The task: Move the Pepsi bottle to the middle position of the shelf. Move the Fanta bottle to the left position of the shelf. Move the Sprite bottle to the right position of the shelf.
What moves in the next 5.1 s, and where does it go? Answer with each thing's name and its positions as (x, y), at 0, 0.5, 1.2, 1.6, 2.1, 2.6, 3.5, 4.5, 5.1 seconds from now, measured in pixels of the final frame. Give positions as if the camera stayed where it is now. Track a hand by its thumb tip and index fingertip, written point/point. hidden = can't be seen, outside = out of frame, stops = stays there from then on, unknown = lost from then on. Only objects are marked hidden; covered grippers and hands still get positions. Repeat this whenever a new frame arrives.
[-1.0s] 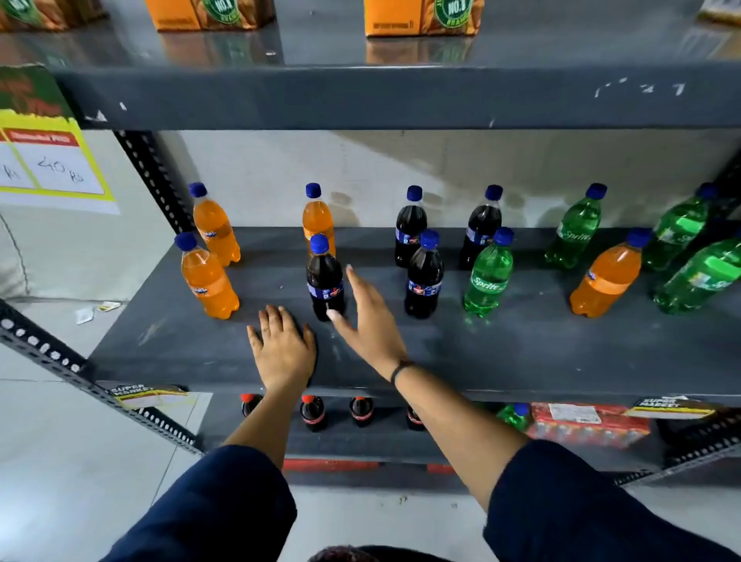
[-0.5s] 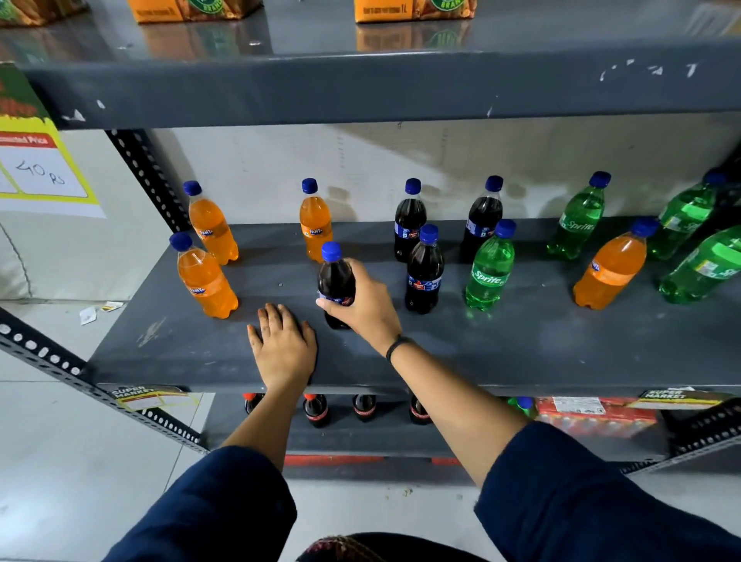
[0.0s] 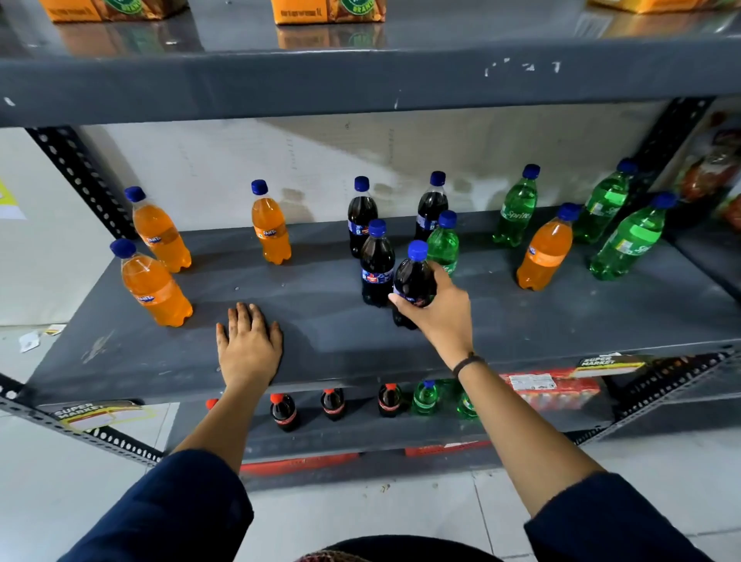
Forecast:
Pepsi bottle with blue cap: (415, 286) (410, 287) (410, 287) (410, 287) (410, 287) (410, 287) (410, 287) (412, 287) (454, 255)
orange Fanta bottle: (545, 250) (545, 250) (511, 302) (320, 280) (284, 274) (283, 281) stops
green Sprite bottle: (442, 246) (442, 246) (442, 246) (442, 246) (442, 246) (442, 246) (502, 255) (541, 243) (541, 243)
left hand: (272, 322)/(249, 305) (271, 323)/(249, 306) (270, 323)/(249, 305) (264, 324)/(248, 305) (259, 323)/(243, 304) (308, 347)/(287, 327) (368, 317)/(347, 298) stops
right hand: (393, 295)/(420, 263) (484, 269)/(525, 260) (477, 310)/(506, 308) (293, 304)/(319, 281) (266, 300)/(289, 271) (407, 323)/(411, 324) (485, 279)/(502, 260) (400, 325)/(421, 296) (436, 289)/(457, 269)

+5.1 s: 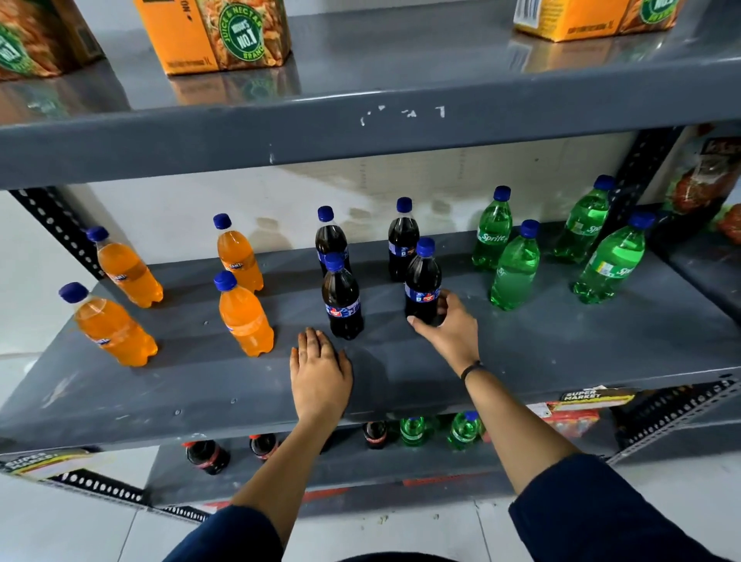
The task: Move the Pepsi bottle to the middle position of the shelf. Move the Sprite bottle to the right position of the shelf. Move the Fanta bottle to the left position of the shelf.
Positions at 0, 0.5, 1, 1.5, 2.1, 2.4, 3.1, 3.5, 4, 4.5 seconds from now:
left hand: (340, 350)/(316, 327) (362, 331)/(329, 312) (367, 327)/(331, 318) (448, 367)/(437, 355) (521, 303)/(484, 282) (527, 302)/(486, 282) (418, 373)/(416, 355) (194, 389)/(165, 380) (152, 349)/(113, 343) (151, 347)/(119, 341)
right hand: (406, 320)/(429, 297) (405, 321)/(429, 302) (402, 323)/(428, 302) (515, 322)/(536, 316) (589, 297)/(616, 275) (589, 294)/(603, 281) (450, 351)/(464, 349) (260, 374)/(284, 344) (223, 342)/(273, 322) (239, 342)/(264, 320)

